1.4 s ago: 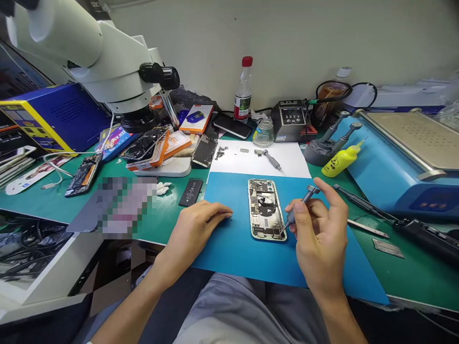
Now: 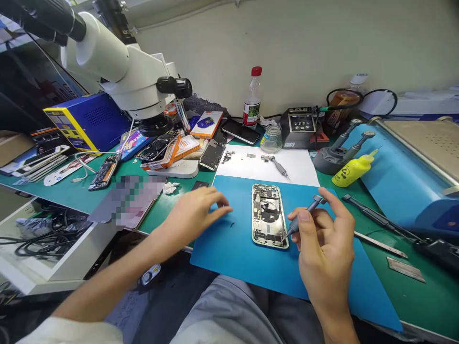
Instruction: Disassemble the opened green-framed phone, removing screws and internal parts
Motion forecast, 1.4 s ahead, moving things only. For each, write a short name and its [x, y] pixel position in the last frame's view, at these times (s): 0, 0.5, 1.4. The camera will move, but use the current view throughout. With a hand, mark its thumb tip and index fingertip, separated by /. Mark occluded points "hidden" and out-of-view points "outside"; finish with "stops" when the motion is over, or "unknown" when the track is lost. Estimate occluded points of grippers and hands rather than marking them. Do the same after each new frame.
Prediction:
left hand: [229, 205]/[226, 207] [232, 219]/[232, 223] [235, 220]/[235, 225]

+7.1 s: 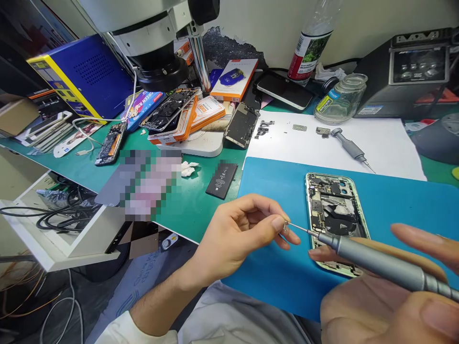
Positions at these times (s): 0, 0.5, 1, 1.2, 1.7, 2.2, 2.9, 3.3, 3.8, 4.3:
silver-gray precision screwdriver: hidden hidden hidden [411, 249] [437, 259] outside outside outside [444, 263] outside
left hand: [298, 213]/[285, 221] [296, 215]/[286, 221] [294, 212]/[286, 216] [281, 204]/[281, 211] [271, 197]/[270, 208] [286, 240]/[283, 241] [269, 152]/[265, 151] [283, 147]/[279, 146] [333, 222]/[327, 223] [285, 158]/[281, 159]

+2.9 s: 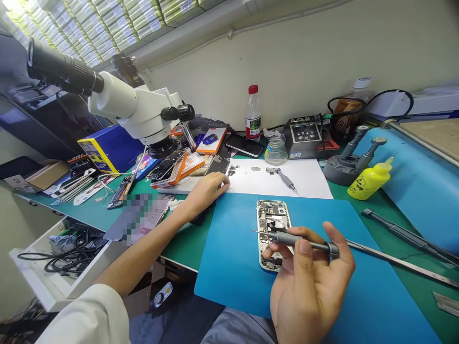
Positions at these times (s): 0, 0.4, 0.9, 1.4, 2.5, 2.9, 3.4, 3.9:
silver-gray precision screwdriver: [298, 242] [297, 239] [294, 238] [300, 240] [290, 239] [290, 239] [305, 252] outside
left hand: [231, 187]/[229, 186] [237, 183]/[236, 182] [249, 225]/[247, 226] [237, 190]/[236, 191] [242, 178]/[241, 169] [241, 177]/[239, 169] [266, 180]/[267, 183] [299, 198]/[305, 190]
right hand: [300, 234]/[321, 223] [302, 235]/[322, 225] [292, 233]/[311, 221] [298, 235]/[323, 227] [296, 237]/[313, 225] [297, 237]/[312, 225] [317, 247]/[345, 234] outside

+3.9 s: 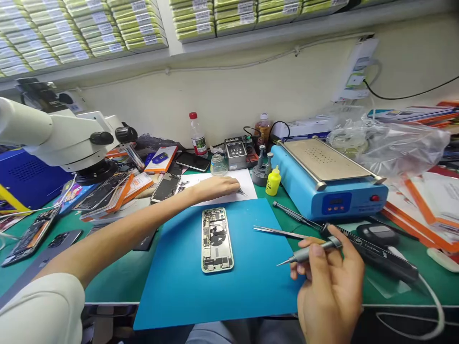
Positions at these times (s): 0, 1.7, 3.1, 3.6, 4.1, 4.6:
silver-gray precision screwdriver: [310, 252] [257, 185] stops
gray precision screwdriver with tapered grip: hidden hidden [258, 218] [266, 220] [255, 231] [256, 233]
left hand: [236, 200]/[239, 192] [179, 239]/[179, 242] [176, 236]/[179, 241] [185, 221]/[183, 226] [191, 221]/[191, 222] [193, 225]/[188, 232]
right hand: [312, 240]/[326, 225] [251, 210]/[261, 194] [242, 217]/[264, 195] [253, 214]/[264, 203] [244, 226]/[249, 227] [251, 222]/[249, 224]

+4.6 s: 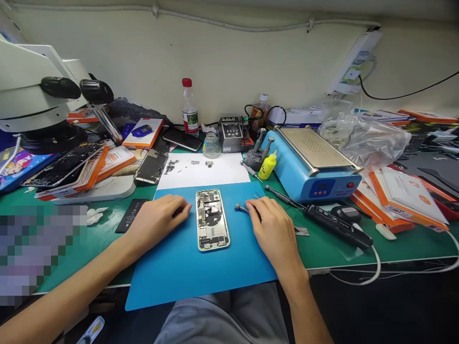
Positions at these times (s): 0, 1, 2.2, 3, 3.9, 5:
dark precision screwdriver: [283, 198] [279, 188] [216, 196] [214, 196] [220, 210] [206, 218]
left hand: [188, 205]/[181, 212] [186, 205]/[187, 208] [182, 204]/[187, 204] [184, 207]/[188, 204] [187, 213]/[196, 211] [191, 216]/[197, 217]
right hand: [249, 203]/[245, 205] [269, 179]/[272, 185] [211, 190]/[229, 170] [208, 191]/[224, 174] [211, 213]/[220, 187] [213, 219]/[205, 199]

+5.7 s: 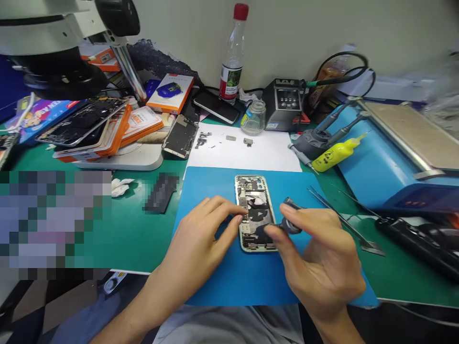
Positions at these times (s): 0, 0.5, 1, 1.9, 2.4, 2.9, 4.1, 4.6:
silver-gray precision screwdriver: [303, 158] [303, 158] [303, 158] [298, 154] [320, 176] [369, 225] [279, 226] [281, 230]
dark precision screwdriver: [287, 226] [277, 228] [379, 209] hidden hidden hidden [354, 221] [354, 221]
left hand: [238, 216]/[247, 217] [239, 218]/[248, 221] [238, 212]/[229, 234] [241, 215]/[222, 247] [246, 217]/[228, 240] [231, 208]/[234, 216] [239, 221]/[241, 223] [240, 222]/[243, 224]
right hand: [271, 229]/[286, 209] [276, 233]/[276, 211] [345, 197]/[369, 178] [292, 144]/[294, 154] unknown

